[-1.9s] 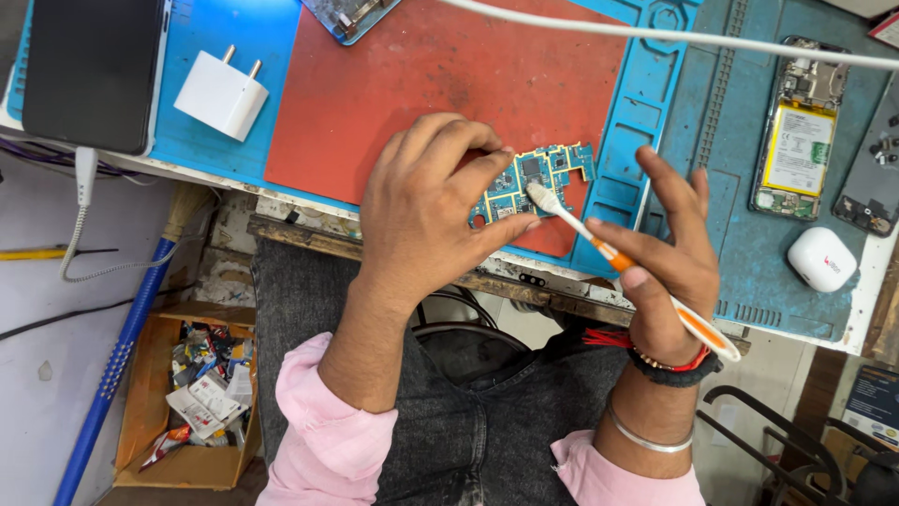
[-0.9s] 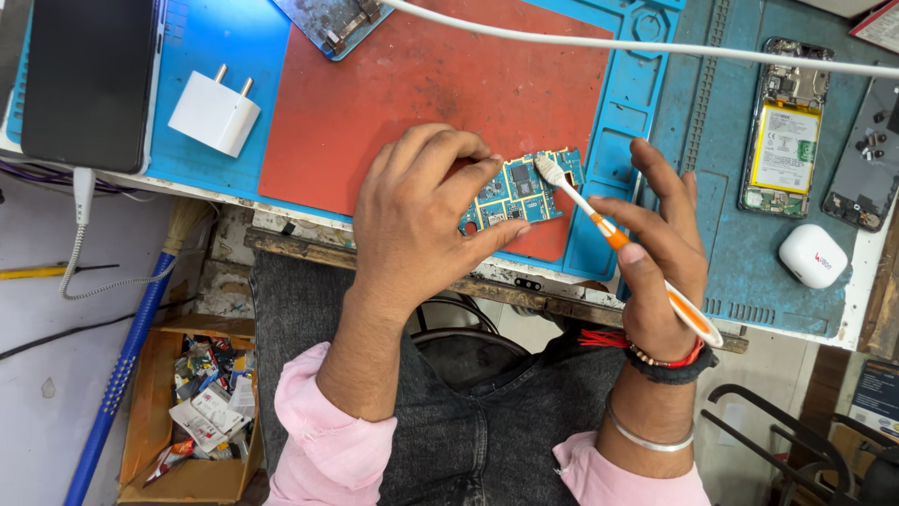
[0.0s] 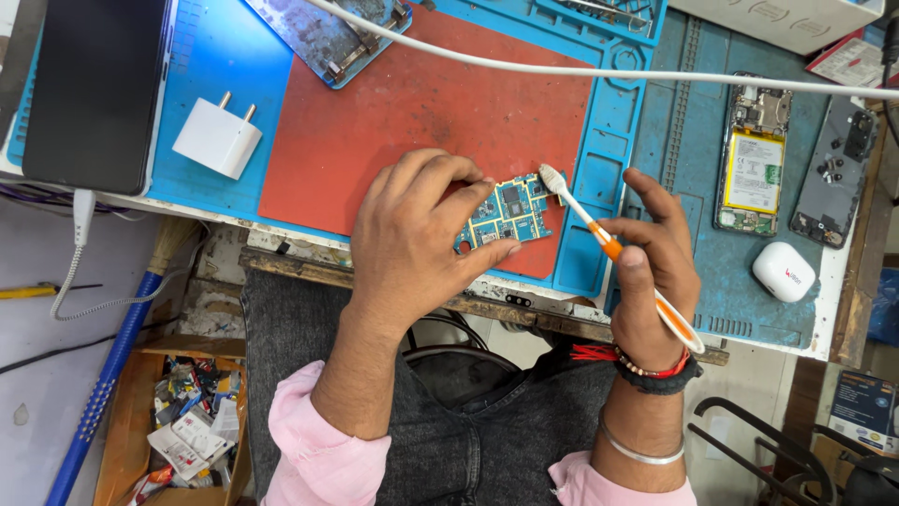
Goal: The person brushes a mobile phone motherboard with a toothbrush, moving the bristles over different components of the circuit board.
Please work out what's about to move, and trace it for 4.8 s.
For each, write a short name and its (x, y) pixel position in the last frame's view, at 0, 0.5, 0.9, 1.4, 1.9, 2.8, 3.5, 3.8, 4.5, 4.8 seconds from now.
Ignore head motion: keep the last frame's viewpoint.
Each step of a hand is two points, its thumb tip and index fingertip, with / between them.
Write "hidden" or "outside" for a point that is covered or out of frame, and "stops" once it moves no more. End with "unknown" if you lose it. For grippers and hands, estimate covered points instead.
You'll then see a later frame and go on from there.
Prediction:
white and orange toothbrush: (615, 252) (614, 247) (614, 251) (600, 262) (621, 248) (625, 241) (620, 284) (614, 269) (595, 280) (601, 282)
blue phone motherboard: (507, 211) (505, 213) (500, 215) (513, 213) (510, 214) (506, 214) (517, 205) (516, 201) stops
left hand: (512, 253)/(486, 192) (510, 255)/(484, 193) (507, 254)/(483, 195) (511, 252)/(489, 194) (510, 252)/(487, 194) (510, 264)/(486, 189) (507, 276)/(478, 179) (506, 274)/(480, 181) (488, 257)/(484, 183) (476, 224)/(479, 188)
right hand: (632, 252)/(603, 230) (623, 245)/(594, 232) (634, 245)/(606, 236) (601, 273)/(584, 248) (638, 245)/(605, 233) (641, 228)/(619, 227) (632, 279)/(607, 270) (623, 265)/(602, 253) (603, 278)/(583, 265) (609, 281)/(589, 260)

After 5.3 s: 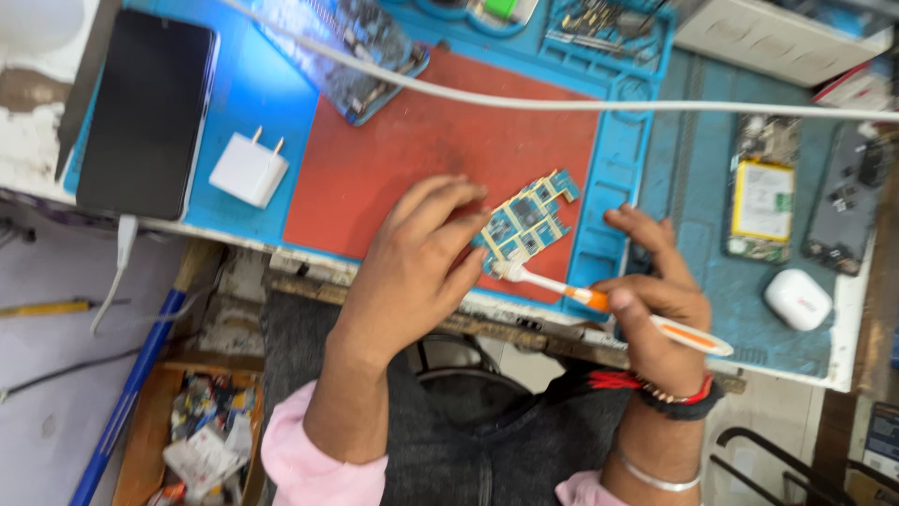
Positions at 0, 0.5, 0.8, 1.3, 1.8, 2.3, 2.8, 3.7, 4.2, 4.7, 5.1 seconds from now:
white and orange toothbrush: (605, 302) (590, 276) (594, 284) (590, 272) (604, 277) (615, 274) (602, 279) (603, 283) (610, 292) (608, 274) (611, 284)
left hand: (480, 254)/(484, 218) (515, 268)/(495, 188) (506, 261)/(495, 197) (507, 261)/(498, 198) (506, 261)/(496, 199) (503, 269)/(495, 205) (503, 268)/(497, 203) (503, 270)/(496, 207) stops
right hand: (611, 300)/(593, 287) (560, 308)/(566, 272) (569, 298)/(569, 277) (554, 301)/(567, 266) (580, 289)/(587, 249) (592, 273)/(603, 252) (578, 276)/(592, 253) (582, 280)/(594, 258) (592, 282)/(599, 264) (589, 275)/(603, 252) (595, 279)/(605, 259)

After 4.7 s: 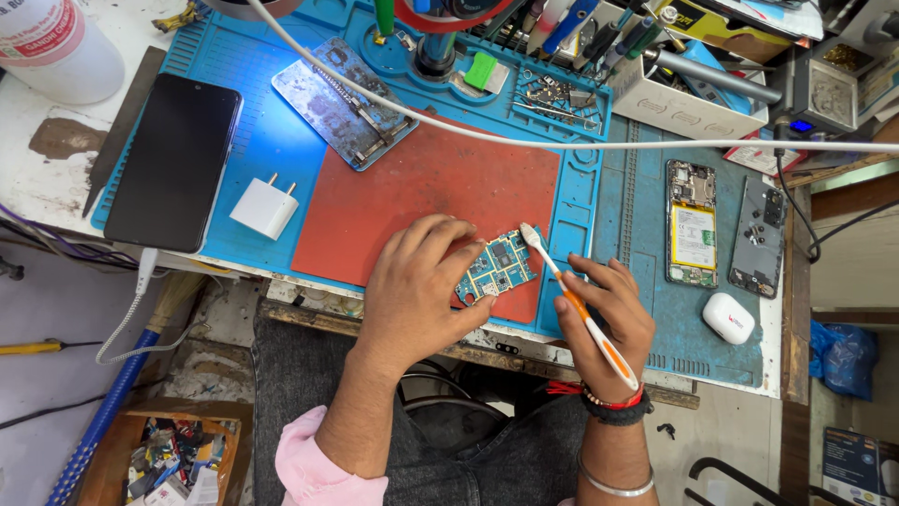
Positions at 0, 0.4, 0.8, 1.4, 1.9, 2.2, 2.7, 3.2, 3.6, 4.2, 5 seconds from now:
white and orange toothbrush: (575, 301) (577, 308) (580, 312) (579, 302) (590, 303) (594, 306) (607, 306) (586, 304) (580, 306) (584, 309) (583, 314)
right hand: (559, 302)/(569, 282) (564, 305)/(571, 288) (563, 304)/(569, 286) (561, 300)/(571, 276) (572, 298)/(583, 277) (577, 305)/(586, 288) (586, 302)/(598, 287) (570, 299)/(582, 288) (564, 303)/(577, 296) stops

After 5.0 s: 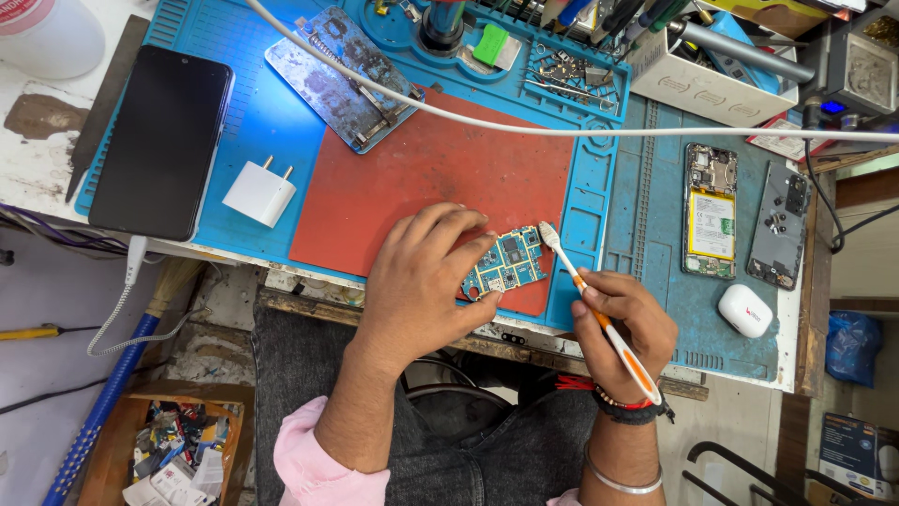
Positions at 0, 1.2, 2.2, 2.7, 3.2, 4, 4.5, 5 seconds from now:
white and orange toothbrush: (594, 306) (596, 304) (607, 320) (597, 315) (607, 320) (613, 326) (624, 329) (634, 336)
right hand: (576, 296)/(589, 295) (577, 295)/(592, 294) (592, 303)/(603, 309) (581, 307)/(595, 307) (589, 308)/(603, 310) (596, 314)/(607, 315) (610, 314)/(619, 318) (621, 322)/(627, 319)

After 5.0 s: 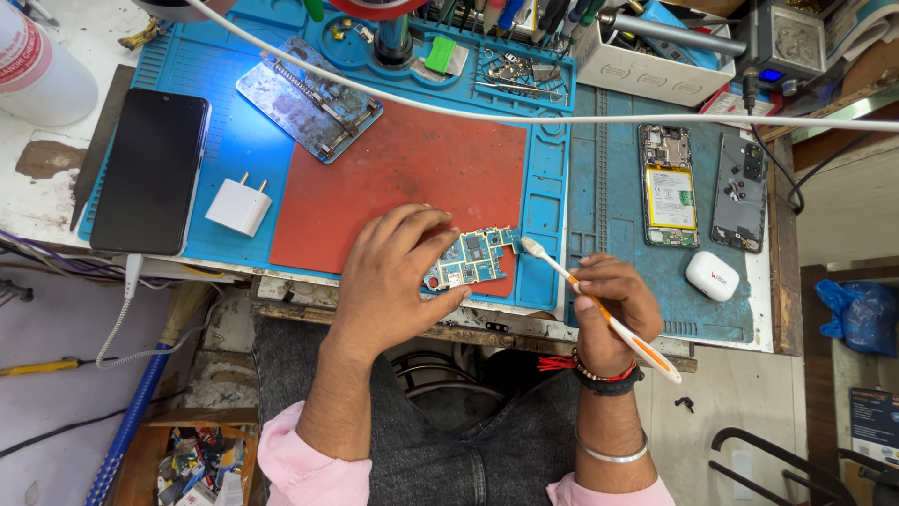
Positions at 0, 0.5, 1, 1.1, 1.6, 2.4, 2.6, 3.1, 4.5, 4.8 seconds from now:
white and orange toothbrush: (594, 304) (592, 300) (578, 293) (570, 290) (554, 293) (569, 297) (569, 300) (565, 300) (576, 301) (606, 284)
right hand: (580, 292)/(586, 288) (579, 290)/(585, 285) (563, 281)/(570, 276) (557, 281)/(563, 277) (542, 286)/(551, 282) (555, 285)/(561, 284) (550, 285)/(558, 287) (550, 284)/(557, 287) (561, 287)/(567, 291) (602, 280)/(605, 271)

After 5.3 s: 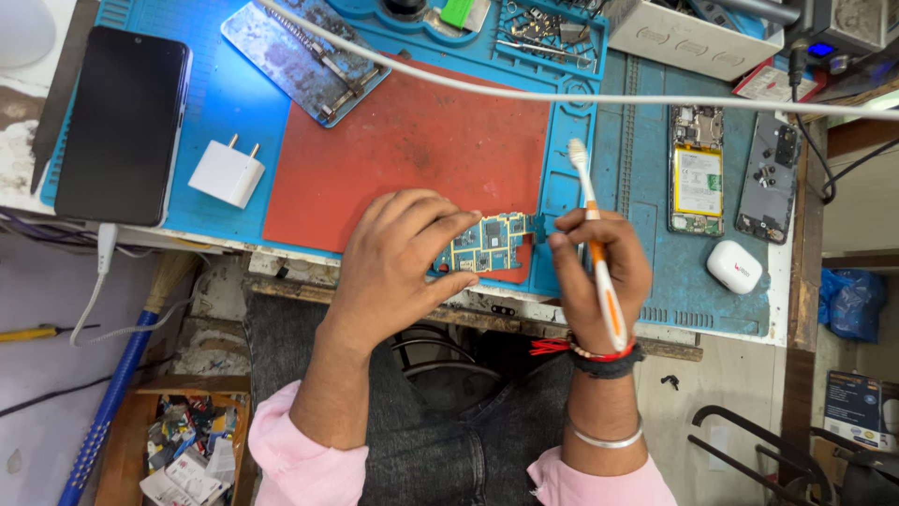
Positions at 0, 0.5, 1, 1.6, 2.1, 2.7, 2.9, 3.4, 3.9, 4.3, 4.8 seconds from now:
white and orange toothbrush: (596, 239) (568, 231) (560, 232) (564, 229) (606, 232) (564, 229) (551, 231) (527, 230) (561, 231) (551, 234) (546, 229)
blue phone motherboard: (483, 243) (481, 247) (481, 247) (482, 248) (485, 248) (480, 251) (476, 255) stops
left hand: (472, 284)/(471, 218) (472, 290)/(472, 222) (474, 291)/(473, 222) (475, 291)/(472, 226) (476, 294)/(471, 228) (483, 297)/(466, 235) stops
right hand: (558, 239)/(577, 242) (537, 226)/(551, 229) (541, 228)/(548, 237) (536, 228)/(550, 237) (562, 228)/(585, 226) (531, 217)/(546, 223) (524, 220)/(534, 220) (515, 228)/(517, 224) (530, 217)/(538, 219) stops

